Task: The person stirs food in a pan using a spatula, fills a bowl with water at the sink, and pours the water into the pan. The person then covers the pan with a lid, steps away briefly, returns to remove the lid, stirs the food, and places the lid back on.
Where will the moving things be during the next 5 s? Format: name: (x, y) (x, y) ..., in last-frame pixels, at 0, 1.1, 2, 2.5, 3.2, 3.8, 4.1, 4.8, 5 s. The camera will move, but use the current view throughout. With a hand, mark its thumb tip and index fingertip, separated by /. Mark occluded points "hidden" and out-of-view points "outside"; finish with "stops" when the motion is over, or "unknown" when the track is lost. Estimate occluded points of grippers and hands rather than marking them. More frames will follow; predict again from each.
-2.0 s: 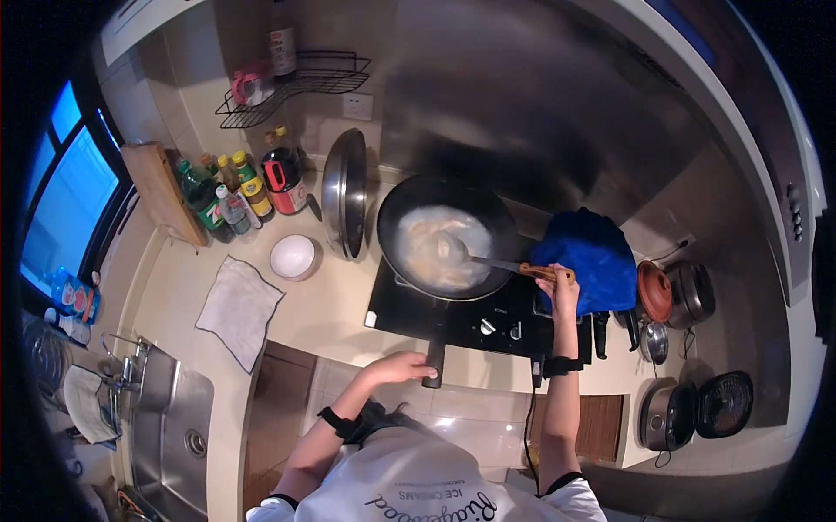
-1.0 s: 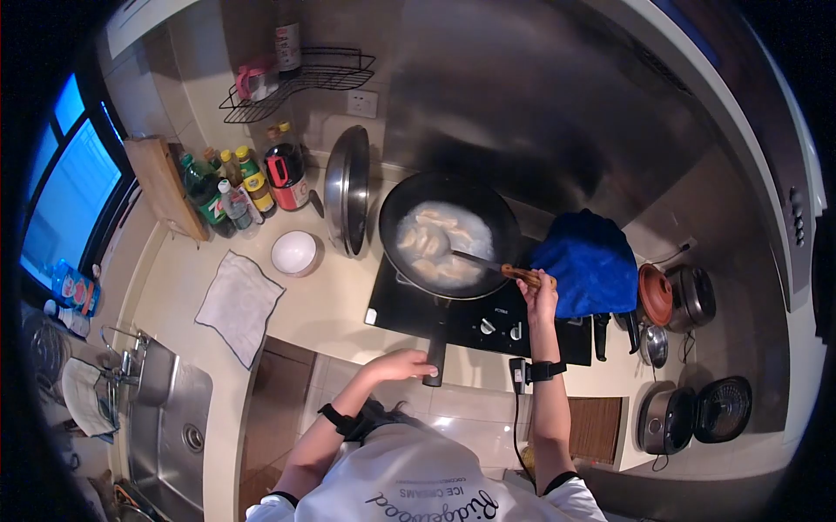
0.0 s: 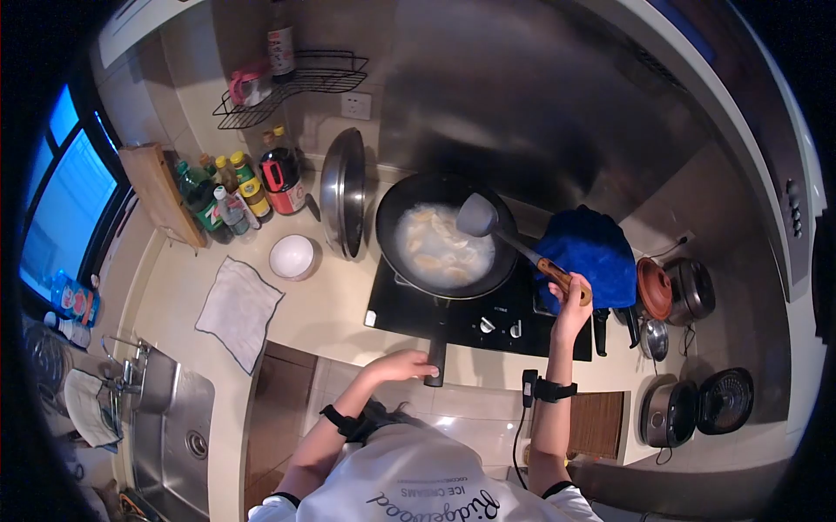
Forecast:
metal spatula with wooden handle: (519, 245) (534, 264) (534, 269) (534, 272) (534, 268) (510, 230) (500, 249) (489, 271) (485, 270)
right hand: (578, 278)/(573, 274) (571, 317)/(574, 308) unknown

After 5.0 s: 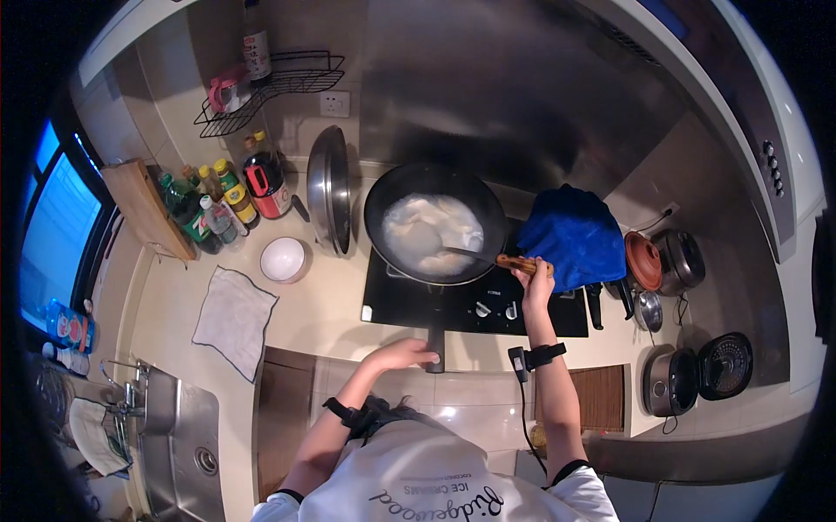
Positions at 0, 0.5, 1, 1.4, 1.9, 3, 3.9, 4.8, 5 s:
metal spatula with wooden handle: (477, 254) (472, 247) (459, 231) (458, 230) (449, 222) (497, 246) (519, 271) (528, 276) (528, 274)
right hand: (540, 258)/(534, 258) (531, 249)/(524, 247) (516, 231)/(509, 231) (517, 237)/(507, 238) (502, 238)/(496, 234) (553, 292)/(549, 280) (549, 341)/(558, 330) stops

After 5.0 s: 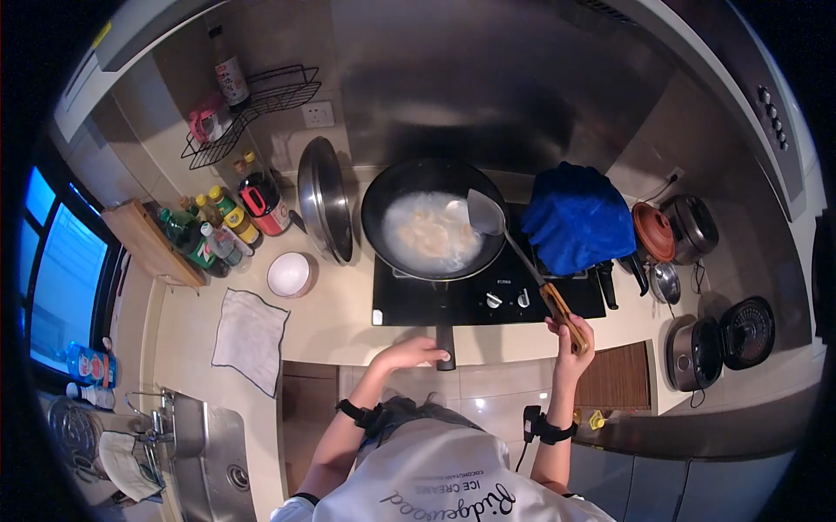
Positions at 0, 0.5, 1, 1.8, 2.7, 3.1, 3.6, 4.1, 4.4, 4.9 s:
metal spatula with wooden handle: (528, 262) (513, 266) (502, 275) (503, 277) (247, 423) (312, 321) (324, 295) (315, 289) stops
small white and pink bowl: (290, 274) (290, 274) (290, 274) (288, 276) (277, 491) (229, 472) (183, 447) (171, 435) (176, 426) (172, 426)
left hand: (446, 356)/(445, 359) (449, 355)/(445, 362) (371, 331)/(372, 338) (288, 295)/(295, 292) (270, 505)/(273, 493) (222, 485)/(229, 477) (179, 458)/(190, 449) (172, 450)/(178, 438) (181, 442)/(188, 433) (178, 440)/(183, 433)
right hand: (563, 326)/(569, 315) (557, 323)/(563, 312) (569, 329)/(554, 320) (482, 378)/(484, 369) (308, 446)/(302, 441) (334, 373)/(336, 365) (330, 346)/(347, 336) (242, 342)/(250, 337) (178, 400)/(182, 396) (173, 397)/(175, 396)

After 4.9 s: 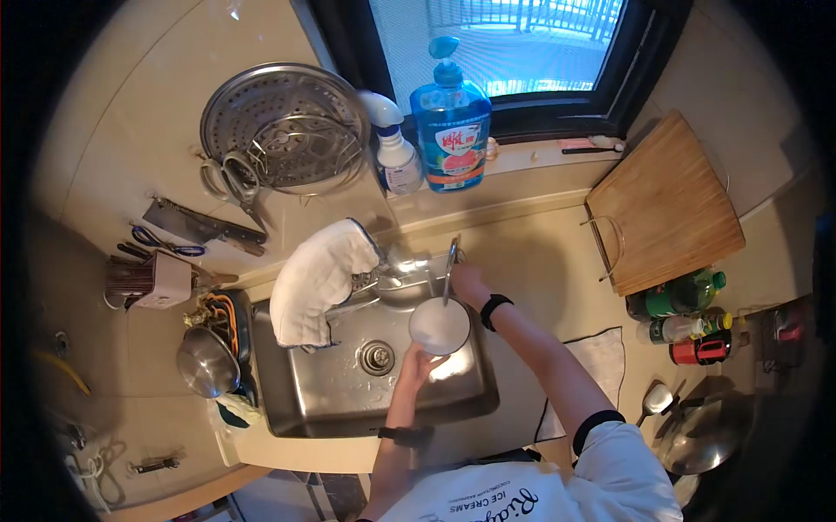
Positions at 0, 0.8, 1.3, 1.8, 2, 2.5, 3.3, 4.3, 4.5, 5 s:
small white and pink bowl: (439, 326) (443, 336) (440, 335) (437, 336) (433, 335) (430, 381) outside outside outside (706, 514)
left hand: (424, 343)/(432, 335) (426, 354)/(433, 345) (423, 352)/(429, 342) (418, 350)/(426, 341) (413, 349)/(422, 338) (410, 394)/(416, 368) (669, 515)/(667, 502) outside/(716, 521) outside (708, 519)/(711, 501)
right hand: (457, 276)/(459, 276) (456, 279)/(456, 276) (471, 277)/(469, 282) (448, 280)/(450, 285) (452, 279)/(454, 281) (454, 283)/(445, 299) outside outside stops

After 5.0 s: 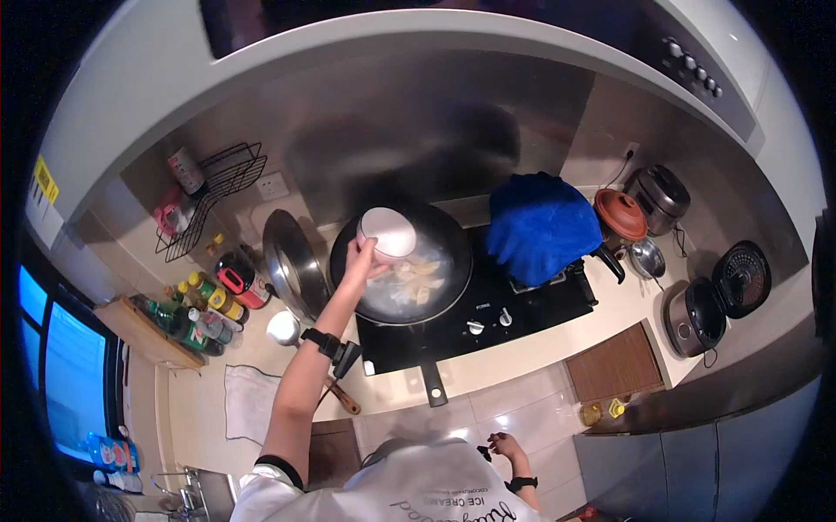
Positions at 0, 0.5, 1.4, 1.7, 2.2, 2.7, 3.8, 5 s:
small white and pink bowl: (387, 235) (324, 372) (251, 392) (245, 390) (245, 390) hidden hidden hidden
steel wok lid with black handle: (295, 265) (295, 265) (295, 265) (295, 265) (298, 267) (275, 255) (411, 262) (476, 309)
left hand: (375, 238)/(367, 236) (294, 375)/(309, 368) (253, 410)/(253, 409) (249, 364)/(241, 358) (277, 278)/(279, 280) (246, 268)/(253, 265) (399, 229)/(401, 229) (427, 346)/(414, 322)
right hand: (492, 436)/(488, 440) (474, 435)/(474, 442) (471, 454)/(472, 452) (466, 447)/(469, 449) (477, 483)/(475, 485) (473, 473)/(473, 476) (504, 493)/(496, 491) (503, 506)/(497, 503)

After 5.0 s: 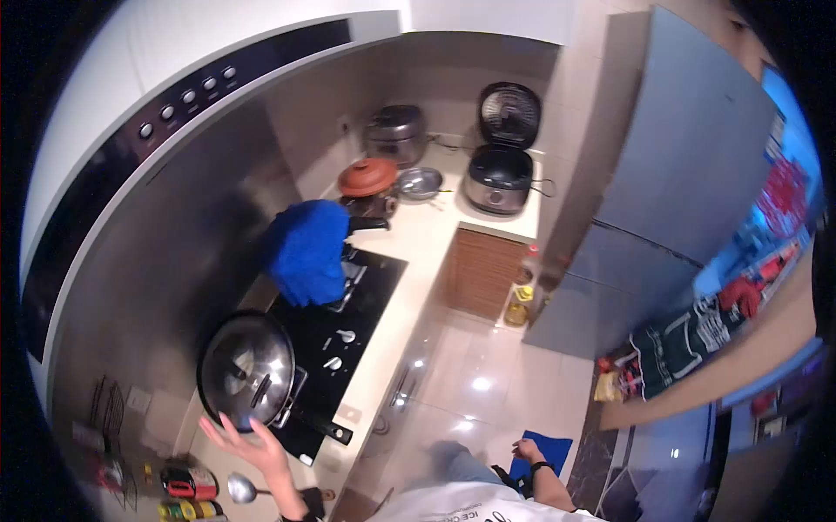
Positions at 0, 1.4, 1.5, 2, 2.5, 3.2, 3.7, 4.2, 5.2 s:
left hand: (249, 419)/(217, 412) (714, 379)/(712, 370) (679, 392)/(677, 389) (684, 431)/(680, 434) (716, 354)/(712, 356) (719, 280)/(716, 282) (731, 287)/(729, 292) (742, 232)/(741, 235) (758, 369)/(756, 369)
right hand: (517, 443)/(511, 445) outside outside (726, 467)/(722, 469) (760, 359)/(758, 360) (751, 313)/(750, 315) (712, 220)/(712, 222) (705, 212)/(704, 216) (794, 343)/(795, 347)

